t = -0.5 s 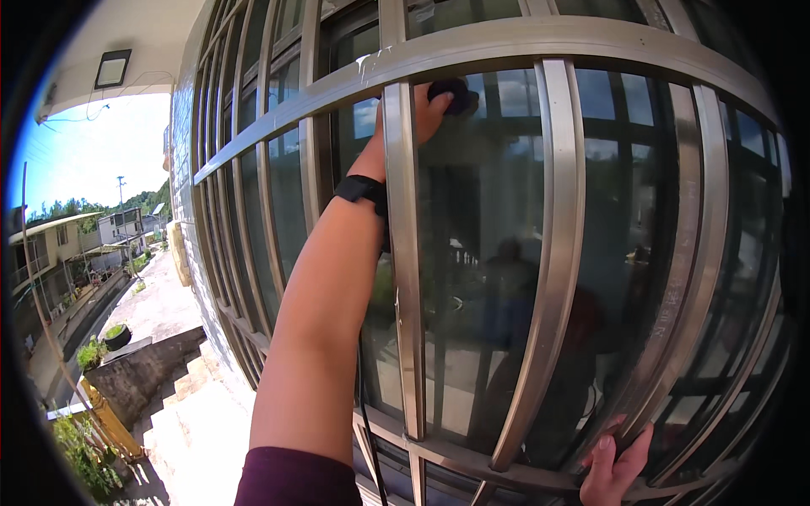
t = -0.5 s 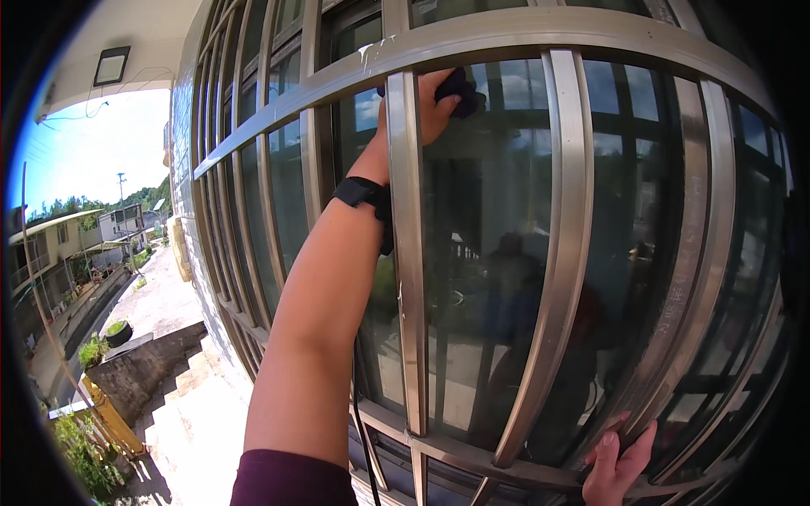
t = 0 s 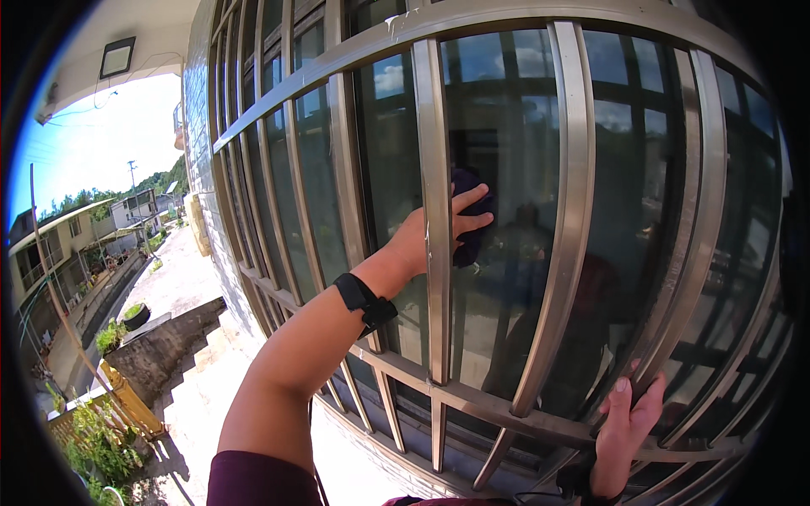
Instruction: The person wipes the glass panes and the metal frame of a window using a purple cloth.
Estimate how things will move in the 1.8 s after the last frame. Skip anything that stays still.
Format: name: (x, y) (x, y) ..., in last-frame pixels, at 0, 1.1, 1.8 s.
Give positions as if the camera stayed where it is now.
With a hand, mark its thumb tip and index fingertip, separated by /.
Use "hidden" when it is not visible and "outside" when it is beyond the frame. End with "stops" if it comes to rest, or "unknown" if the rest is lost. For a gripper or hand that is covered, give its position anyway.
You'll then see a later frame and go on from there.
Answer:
purple cloth: (471, 218) (521, 118) (528, 121)
left hand: (456, 240)/(488, 216) (520, 141)/(559, 116) (509, 129)/(552, 103)

